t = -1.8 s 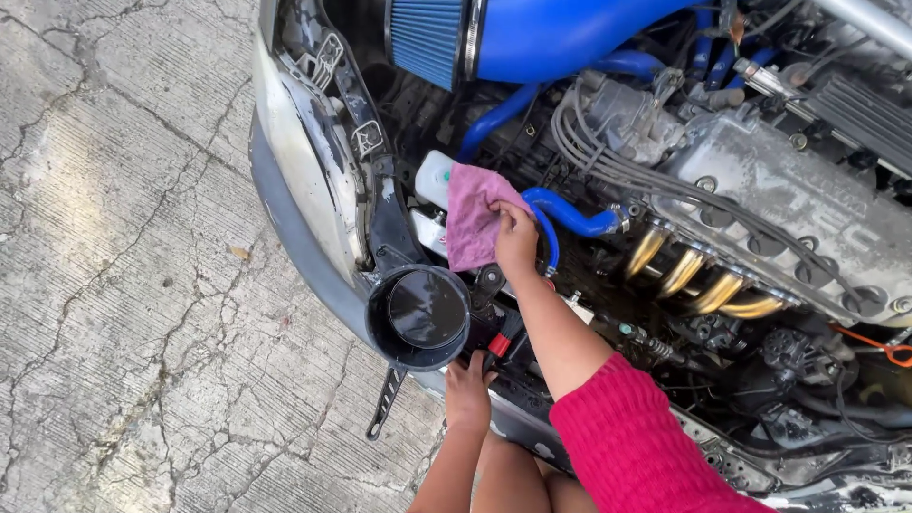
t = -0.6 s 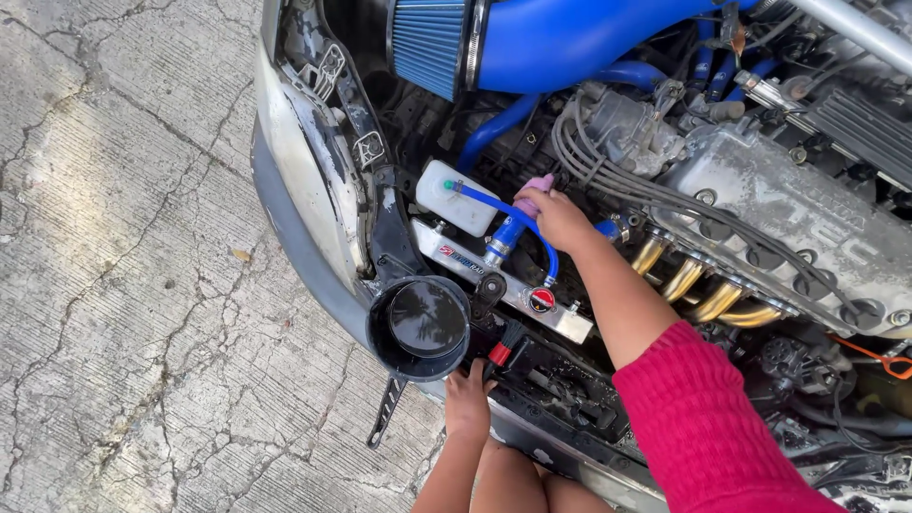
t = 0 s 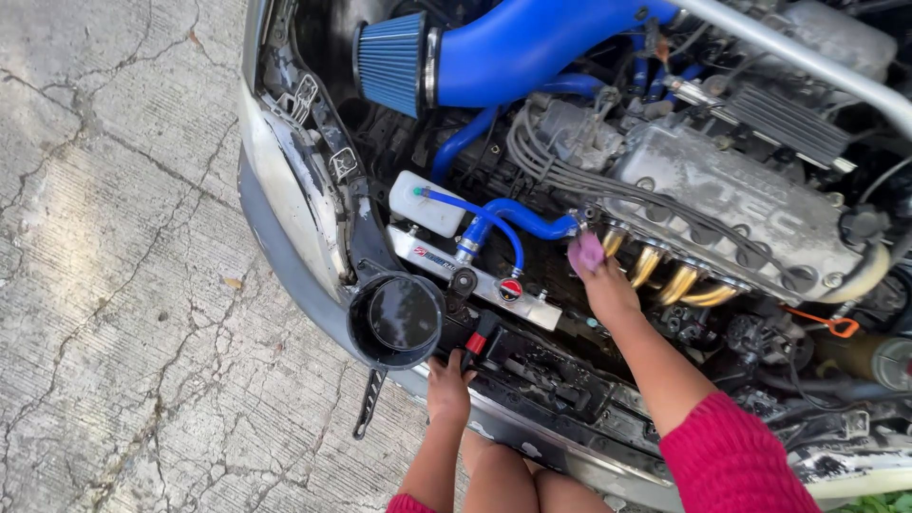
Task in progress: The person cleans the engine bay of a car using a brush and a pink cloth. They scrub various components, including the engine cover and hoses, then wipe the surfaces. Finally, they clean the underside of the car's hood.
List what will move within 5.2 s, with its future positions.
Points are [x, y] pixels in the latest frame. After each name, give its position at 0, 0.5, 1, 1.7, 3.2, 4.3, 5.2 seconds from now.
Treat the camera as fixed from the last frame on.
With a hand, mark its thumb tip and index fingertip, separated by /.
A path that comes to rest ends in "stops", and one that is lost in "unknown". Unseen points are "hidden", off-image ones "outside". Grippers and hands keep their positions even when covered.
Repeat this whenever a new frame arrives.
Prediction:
pink cloth: [586, 252] [634, 364] [611, 432] [714, 408] [687, 303] [761, 170] [855, 138]
black and red detailing brush: [475, 343] [532, 361] [572, 362] [565, 337] [584, 326] stops
left hand: [470, 370]/[458, 352] [539, 389]/[534, 379] [597, 397]/[584, 381] [552, 337]/[544, 342] [566, 329]/[563, 327] stops
right hand: [607, 292]/[572, 247] [632, 386]/[629, 354] [610, 432]/[613, 424] [718, 422]/[727, 396] [700, 293]/[692, 295] [753, 173]/[737, 162] [863, 148]/[861, 135]

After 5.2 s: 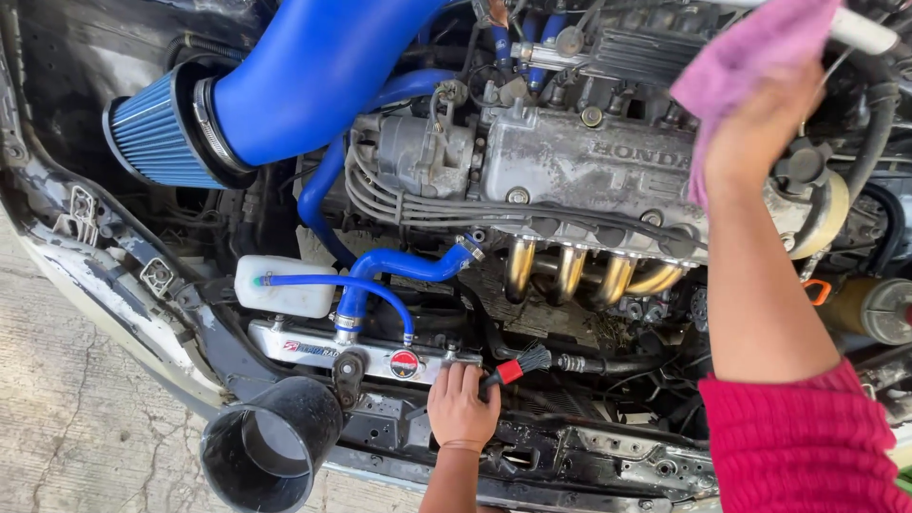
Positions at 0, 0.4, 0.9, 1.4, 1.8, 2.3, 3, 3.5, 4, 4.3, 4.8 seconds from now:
pink cloth: [748, 68] [592, 48] [678, 52] [681, 69] [715, 59] [617, 64] [681, 69] [601, 71] [732, 86] [696, 78] [663, 142]
right hand: [763, 78]/[753, 64] [578, 80]/[588, 46] [646, 75]/[665, 28] [640, 62]/[668, 20] [693, 82]/[733, 35] [587, 80]/[619, 38] [688, 100]/[702, 59] [600, 67]/[612, 69] [727, 104]/[757, 88] [729, 63]/[733, 54] [639, 152]/[662, 104]

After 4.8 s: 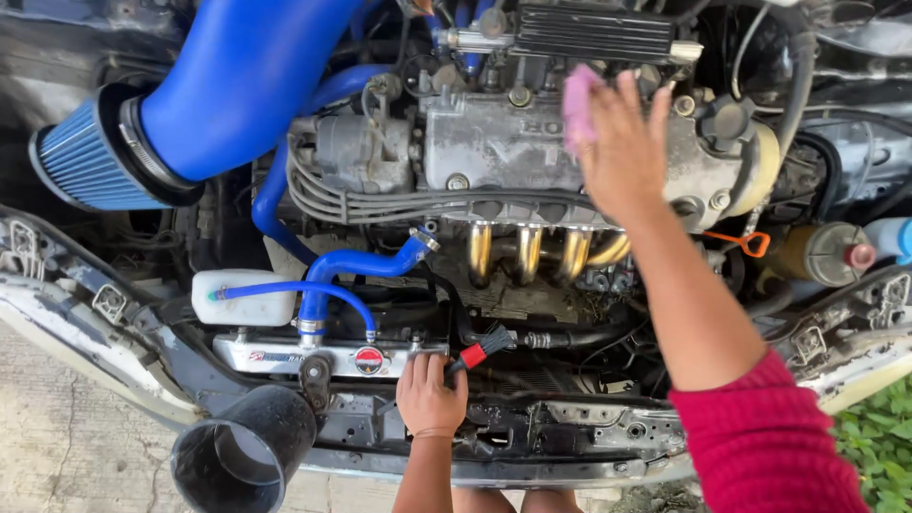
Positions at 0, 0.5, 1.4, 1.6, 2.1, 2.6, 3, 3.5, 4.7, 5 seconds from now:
pink cloth: [584, 111] [632, 118] [731, 129] [738, 139] [734, 151] [739, 149] [632, 136] [580, 383] [645, 423] [614, 399]
right hand: [561, 123]/[580, 74] [622, 169]/[628, 123] [705, 175]/[715, 137] [721, 170]/[735, 146] [723, 167]/[733, 144] [706, 213]/[711, 171] [633, 184]/[613, 147] [603, 391]/[567, 358] [639, 399]/[650, 394] [585, 420]/[592, 386]

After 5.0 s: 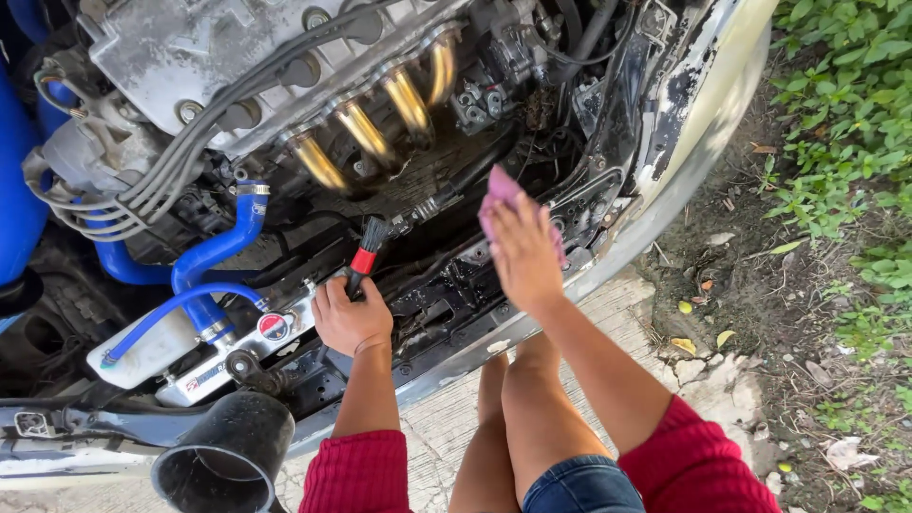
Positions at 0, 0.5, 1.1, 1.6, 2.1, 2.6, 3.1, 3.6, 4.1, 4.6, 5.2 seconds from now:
pink cloth: [510, 211] [516, 223] [471, 260] [452, 252] [481, 235] [445, 252] [618, 96] [545, 150] [499, 117] [513, 136] [498, 84]
black and red detailing brush: [362, 262] [362, 261] [363, 261] [365, 261] [369, 260] [368, 265] [415, 236] [472, 197] [475, 199] stops
left hand: [361, 282]/[350, 284] [358, 281]/[351, 284] [359, 280]/[351, 282] [360, 282]/[352, 283] [362, 279]/[355, 283] [366, 283]/[352, 284] [411, 255]/[407, 262] [469, 221]/[458, 222] [472, 221]/[463, 220] stops
right hand: [493, 247]/[487, 214] [491, 276]/[504, 240] [475, 305]/[467, 273] [451, 293]/[438, 262] [466, 251]/[458, 222] [442, 259]/[434, 253] [653, 65]/[610, 79] [565, 105]/[545, 110] [513, 58]/[516, 62] [530, 112]/[538, 117] [489, 118]/[503, 116]

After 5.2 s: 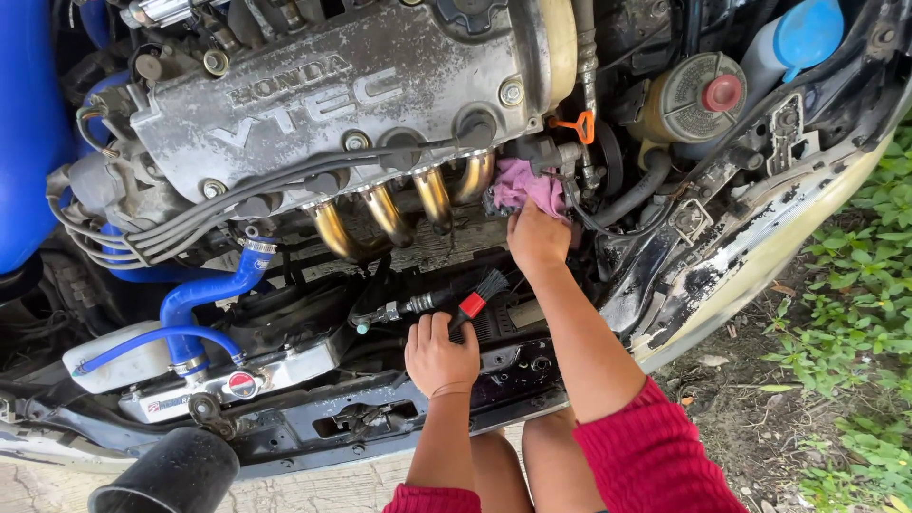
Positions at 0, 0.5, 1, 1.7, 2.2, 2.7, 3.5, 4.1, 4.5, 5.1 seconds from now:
pink cloth: [524, 190] [529, 195] [522, 197] [629, 391] [524, 418] [371, 456] [550, 220] [537, 212] [529, 208] [506, 240]
right hand: [507, 220]/[522, 220] [537, 217]/[541, 219] [540, 222]/[546, 225] [524, 370]/[602, 364] unknown

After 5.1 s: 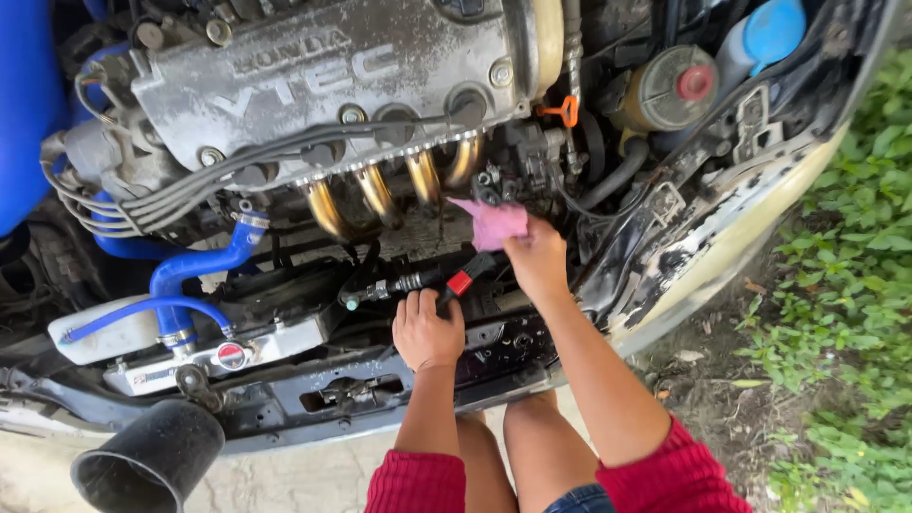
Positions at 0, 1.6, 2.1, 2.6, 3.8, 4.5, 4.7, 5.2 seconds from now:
pink cloth: [496, 224] [420, 512] [439, 482] [439, 494] [451, 422] [413, 425] [408, 435] [362, 443]
black and red detailing brush: [459, 284] [395, 445] [416, 415] [414, 428] [404, 379] [544, 368] [526, 393] [472, 439]
left hand: [451, 304]/[438, 304] outside/[379, 425] [432, 504]/[400, 410] outside/[392, 410] [453, 400]/[461, 388] [405, 449]/[407, 409] [406, 443]/[405, 412] [348, 435]/[360, 441]

